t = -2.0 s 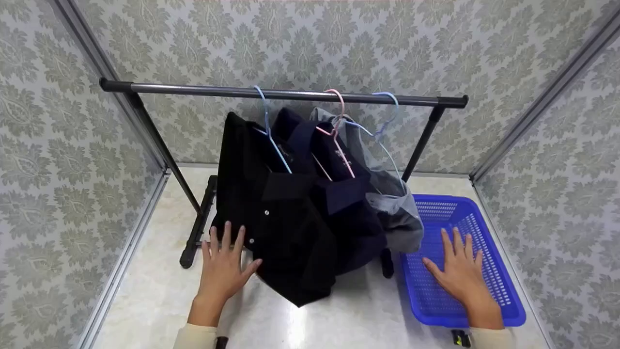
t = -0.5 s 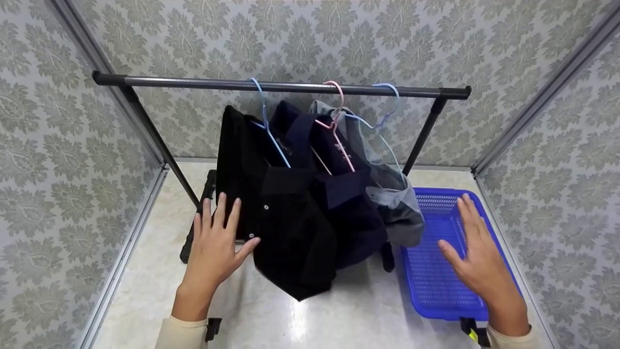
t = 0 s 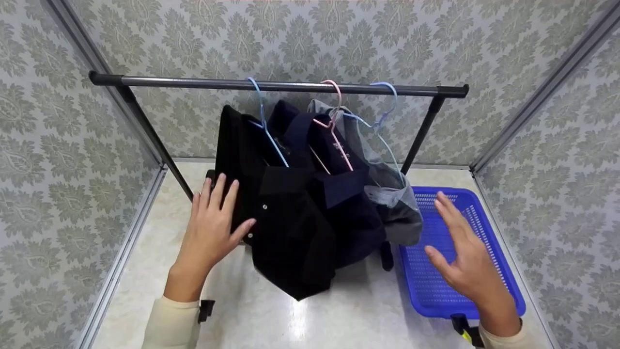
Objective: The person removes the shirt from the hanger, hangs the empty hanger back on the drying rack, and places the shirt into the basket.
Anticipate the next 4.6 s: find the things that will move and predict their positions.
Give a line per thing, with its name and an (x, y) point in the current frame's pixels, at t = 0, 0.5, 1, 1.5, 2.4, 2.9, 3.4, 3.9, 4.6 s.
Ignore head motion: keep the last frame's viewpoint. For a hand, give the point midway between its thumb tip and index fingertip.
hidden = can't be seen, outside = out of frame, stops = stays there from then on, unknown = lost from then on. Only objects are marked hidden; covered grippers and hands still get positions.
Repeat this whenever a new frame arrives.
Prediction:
black button-up shirt: (270, 211) (270, 211) (270, 211) (270, 211) (272, 213) (275, 211) (283, 210) (295, 225) (313, 236)
blue wire hanger: (267, 143) (267, 143) (267, 143) (267, 143) (268, 144) (270, 139) (278, 141) (295, 162) (323, 193)
left hand: (240, 199) (232, 169) (223, 133) (231, 117) (246, 126) (246, 119) (252, 120) (266, 139) (286, 170)
right hand: (426, 222) (405, 231) (386, 232) (371, 229) (362, 224) (367, 217) (370, 206) (380, 206) (391, 214)

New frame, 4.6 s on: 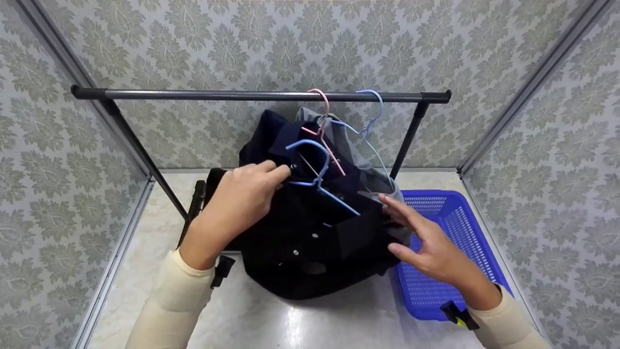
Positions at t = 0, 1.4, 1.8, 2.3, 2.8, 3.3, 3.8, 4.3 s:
black button-up shirt: (305, 244) (333, 255) (337, 262) (334, 261) (334, 261) (337, 257) stops
blue wire hanger: (314, 201) (351, 205) (355, 210) (349, 208) (341, 206) (340, 199) (338, 199) (331, 195)
left hand: (276, 179) (305, 196) (311, 198) (321, 191) (332, 190) (330, 183) (328, 183) (321, 179)
right hand: (382, 220) (407, 208) (411, 219) (405, 221) (400, 220) (402, 204) (403, 202) (413, 200)

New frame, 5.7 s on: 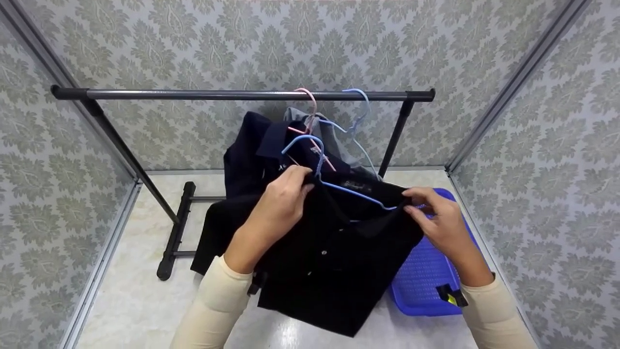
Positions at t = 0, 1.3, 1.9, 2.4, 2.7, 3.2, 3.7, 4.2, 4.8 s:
blue wire hanger: (317, 196) (314, 199) (313, 201) (313, 201) (314, 201) (315, 201) (309, 200) (304, 197) (299, 195)
right hand: (399, 199) (399, 209) (402, 209) (404, 203) (402, 204) (389, 210) (406, 211) (401, 215) (396, 211)

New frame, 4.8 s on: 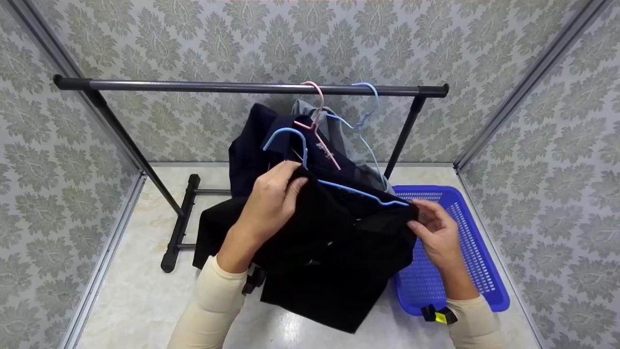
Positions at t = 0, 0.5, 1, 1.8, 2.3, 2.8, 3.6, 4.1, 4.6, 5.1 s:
black button-up shirt: (316, 250) (315, 249) (314, 249) (315, 249) (313, 249) (310, 253) (306, 255) (304, 258) stops
blue wire hanger: (304, 192) (300, 190) (298, 190) (297, 190) (296, 190) (299, 191) (305, 197) (312, 204) (319, 208) (323, 211)
left hand: (300, 173) (295, 172) (294, 171) (293, 173) (295, 173) (297, 172) (301, 176) (309, 183) (316, 186) (319, 190)
right hand: (403, 210) (399, 214) (400, 215) (402, 214) (403, 216) (387, 222) (400, 218) (398, 216) (384, 228) (383, 232)

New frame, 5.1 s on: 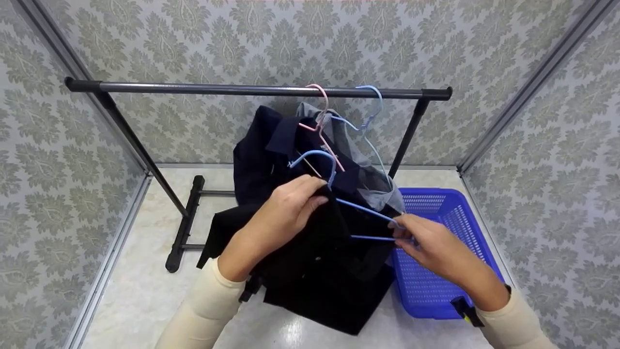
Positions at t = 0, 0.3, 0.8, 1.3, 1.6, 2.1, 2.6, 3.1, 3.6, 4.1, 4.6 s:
black button-up shirt: (310, 262) (309, 261) (303, 260) (302, 263) (298, 264) (297, 269) stops
blue wire hanger: (326, 212) (324, 211) (338, 212) (359, 208) (366, 210) (375, 209) (367, 205) (358, 201) (349, 202) (339, 192) (325, 179)
left hand: (323, 191) (320, 191) (303, 192) (285, 187) (275, 189) (271, 203) (270, 204) (252, 183) (217, 135) (202, 94) (198, 86)
right hand: (387, 234) (389, 233) (406, 233) (426, 234) (435, 236) (446, 236) (431, 237) (418, 239) (412, 240) (402, 237) (392, 222)

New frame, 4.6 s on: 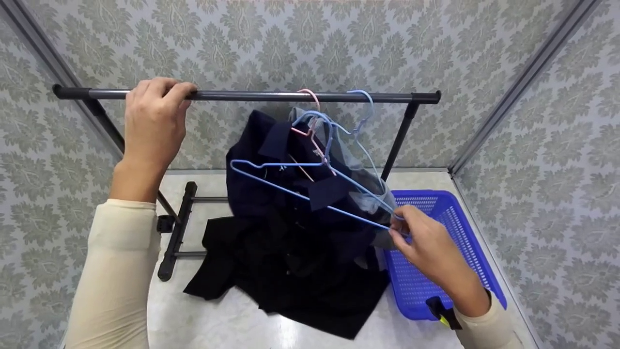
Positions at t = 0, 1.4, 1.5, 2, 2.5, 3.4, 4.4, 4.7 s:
blue wire hanger: (319, 183) (271, 153) (269, 152) (253, 149) (230, 158) (220, 156) stops
left hand: (189, 92) (189, 93) (190, 93) (190, 93) (190, 92) (189, 92) (185, 109) (168, 138)
right hand: (386, 225) (331, 197) (326, 197) (306, 197) (282, 201) (271, 225) (336, 236) (337, 248)

